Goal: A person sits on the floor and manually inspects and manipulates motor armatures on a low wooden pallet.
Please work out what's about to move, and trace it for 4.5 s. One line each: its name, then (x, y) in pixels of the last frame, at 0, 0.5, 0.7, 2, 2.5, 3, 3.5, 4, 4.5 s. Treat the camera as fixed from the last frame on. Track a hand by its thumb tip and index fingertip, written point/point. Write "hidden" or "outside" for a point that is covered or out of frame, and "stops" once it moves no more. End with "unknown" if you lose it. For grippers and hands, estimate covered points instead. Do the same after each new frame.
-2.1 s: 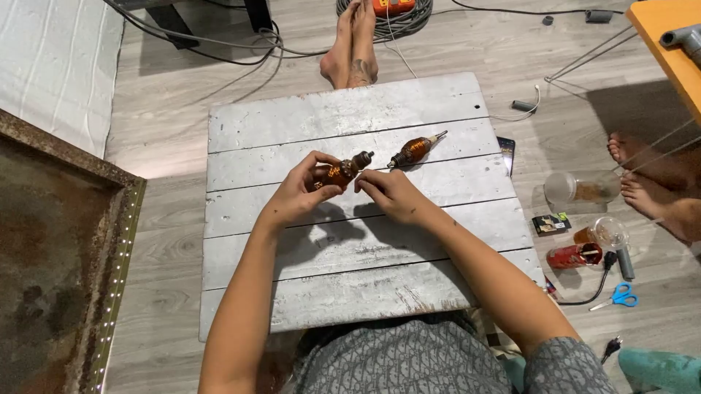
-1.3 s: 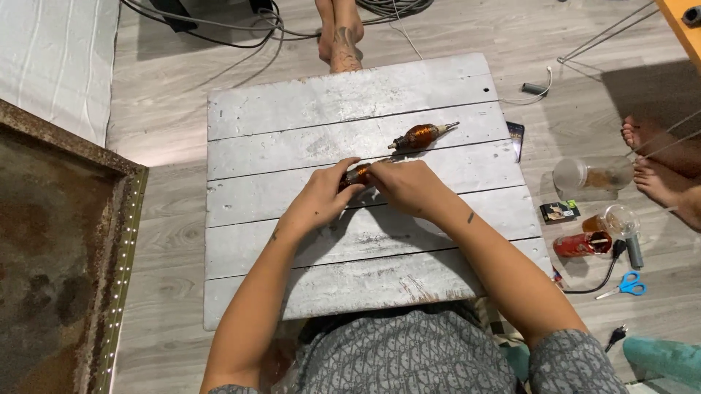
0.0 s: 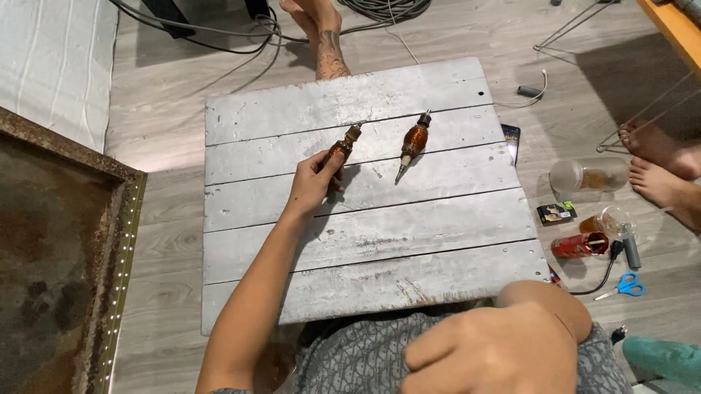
copper-wound motor armature with brown commutator: (337, 155) (339, 157) (339, 155) (340, 157) (339, 163) (358, 194) (348, 174) (330, 156) (350, 194)
left hand: (343, 154)/(347, 162) (346, 153)/(347, 169) (346, 152)/(348, 168) (349, 158)/(351, 154) (343, 168)/(340, 148) (369, 206)/(361, 186) (359, 183)/(347, 168) (333, 160)/(328, 147) (356, 205)/(348, 187)

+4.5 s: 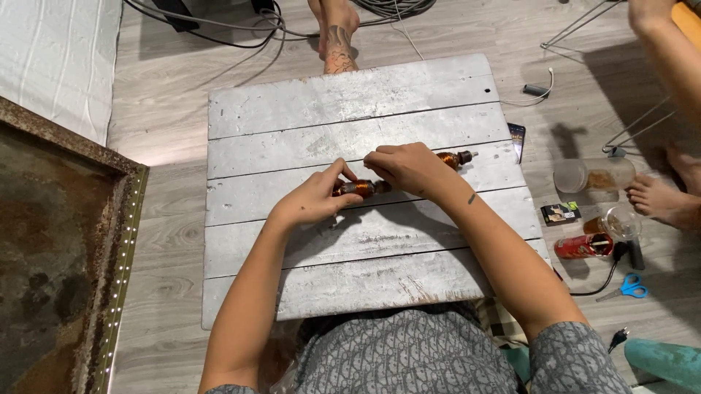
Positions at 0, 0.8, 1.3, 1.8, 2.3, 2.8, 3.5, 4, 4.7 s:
copper-wound motor armature with brown commutator: (353, 189) (331, 152) (344, 191) (353, 199) (354, 201) (353, 189) (344, 171) (307, 135) (319, 132)
copper-wound motor armature with white shaft sleeve: (442, 162) (442, 162) (442, 162) (442, 162) (442, 162) (442, 162) (407, 168) (416, 149) (435, 149)
left hand: (359, 200)/(351, 182) (342, 160)/(334, 144) (353, 203)/(352, 183) (363, 213)/(365, 195) (362, 216)/(368, 194) (355, 199)/(360, 179) (345, 182)/(350, 160) (312, 146)/(309, 120) (327, 137)/(321, 110)
right hand: (373, 161)/(373, 163) (354, 165)/(361, 173) (385, 180)/(356, 173) (363, 168)/(359, 166) (371, 167)/(363, 160) (367, 163)/(361, 151) (401, 184)/(397, 166) (419, 162)/(406, 131) (365, 157)/(361, 114)

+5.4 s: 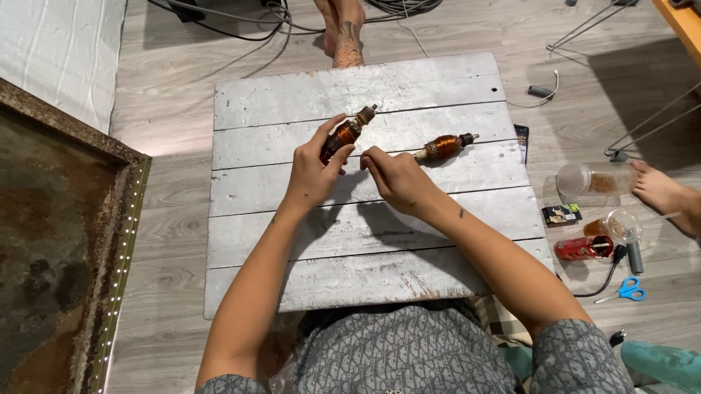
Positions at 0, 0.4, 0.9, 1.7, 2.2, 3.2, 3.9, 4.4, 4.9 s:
copper-wound motor armature with brown commutator: (340, 139) (340, 147) (354, 183) (358, 195) (340, 146) (356, 186) (335, 141) (332, 144) (351, 186)
left hand: (353, 144)/(346, 115) (343, 152)/(336, 136) (369, 191)/(358, 175) (366, 201)/(365, 187) (349, 147)/(337, 138) (364, 195)/(355, 180) (349, 145)/(344, 118) (342, 147)/(346, 123) (361, 191)/(368, 174)
right hand: (365, 159)/(363, 166) (368, 164)/(359, 167) (385, 157)/(379, 160) (385, 153)/(378, 157) (374, 161)/(358, 159) (379, 157)/(382, 159) (366, 161)/(365, 166) (370, 152)/(371, 160) (379, 155)/(383, 157)

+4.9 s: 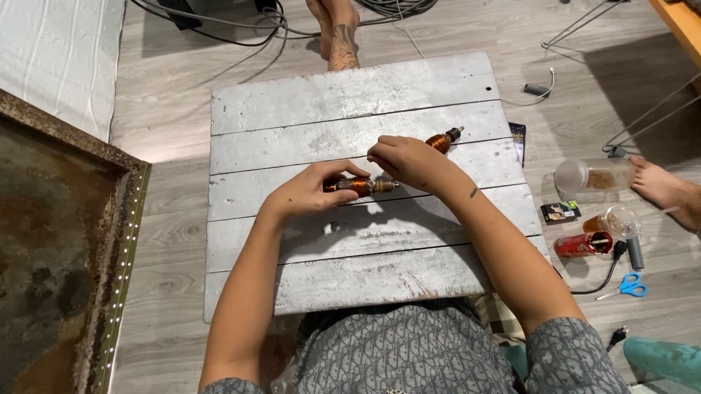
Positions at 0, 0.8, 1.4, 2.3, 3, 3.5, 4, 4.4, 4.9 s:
copper-wound motor armature with brown commutator: (347, 187) (331, 145) (338, 173) (344, 172) (340, 141) (350, 172) (353, 181) (353, 181) (350, 176)
left hand: (358, 192)/(364, 175) (342, 148)/(338, 128) (345, 175)/(358, 155) (351, 179)/(354, 161) (345, 142)/(345, 126) (359, 176)/(369, 159) (364, 188)/(369, 171) (363, 191)/(367, 172) (360, 183)/(364, 162)
right hand: (375, 156)/(378, 158) (361, 162)/(367, 173) (373, 166)/(375, 173) (373, 164)/(369, 166) (374, 161)/(369, 163) (392, 161)/(367, 152) (378, 157)/(379, 159) (377, 159)/(376, 161) (373, 160)/(378, 161)

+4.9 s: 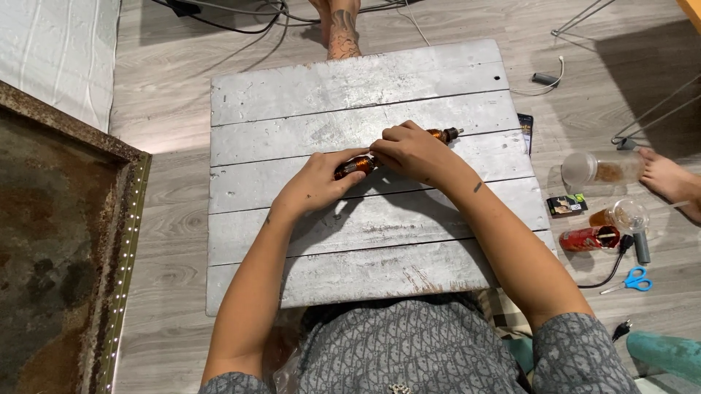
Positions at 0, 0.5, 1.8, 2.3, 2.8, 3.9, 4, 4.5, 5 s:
copper-wound motor armature with brown commutator: (350, 169) (352, 161) (340, 136) (345, 152) (342, 158) (327, 142) (321, 137) (284, 125) (260, 124)
copper-wound motor armature with white shaft sleeve: (430, 138) (430, 138) (430, 138) hidden hidden (406, 173) (407, 169) (414, 169) (430, 124)
left hand: (361, 175)/(365, 154) (357, 170)/(355, 146) (345, 136)/(340, 121) (341, 143)/(352, 134) (338, 151)/(356, 144) (330, 126)/(338, 133) (325, 121)/(335, 127) (274, 103)/(294, 101) (243, 103)/(261, 100)
right hand: (374, 152)/(379, 152) (371, 154)/(372, 153) (372, 150)/(361, 152) (370, 156)/(366, 165) (363, 157)/(368, 163) (384, 186)/(382, 158) (386, 184)/(388, 167) (407, 185)/(401, 158) (414, 120)/(409, 123)

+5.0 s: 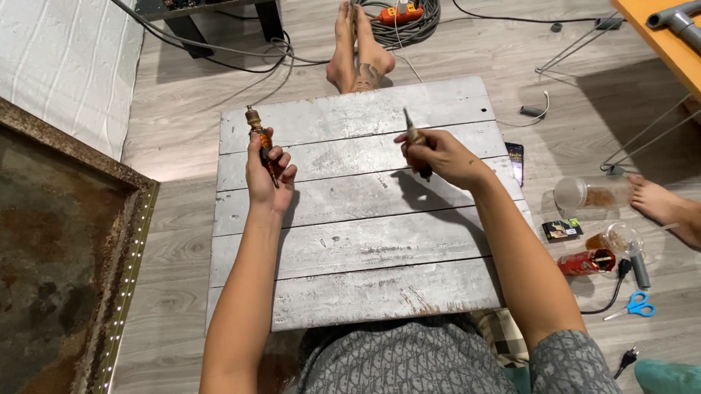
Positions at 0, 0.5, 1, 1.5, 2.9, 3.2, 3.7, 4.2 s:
copper-wound motor armature with brown commutator: (266, 151) (270, 150) (284, 151) (318, 162) (345, 187) (335, 173) (349, 203) (338, 178)
copper-wound motor armature with white shaft sleeve: (419, 152) (423, 139) (445, 132) (434, 150) stops
left hand: (252, 133)/(268, 129) (257, 131)/(274, 130) (275, 130)/(293, 131) (324, 150)/(333, 152) (362, 193)/(349, 177) (343, 176)/(334, 161) (359, 217)/(351, 198) (352, 186)/(344, 167)
right hand: (407, 148)/(403, 151) (421, 120)/(413, 125) (430, 131)/(441, 137) (412, 138)/(430, 109) (369, 184)/(357, 179) (367, 186)/(354, 187) (372, 174)/(364, 175) (366, 181)/(350, 177)

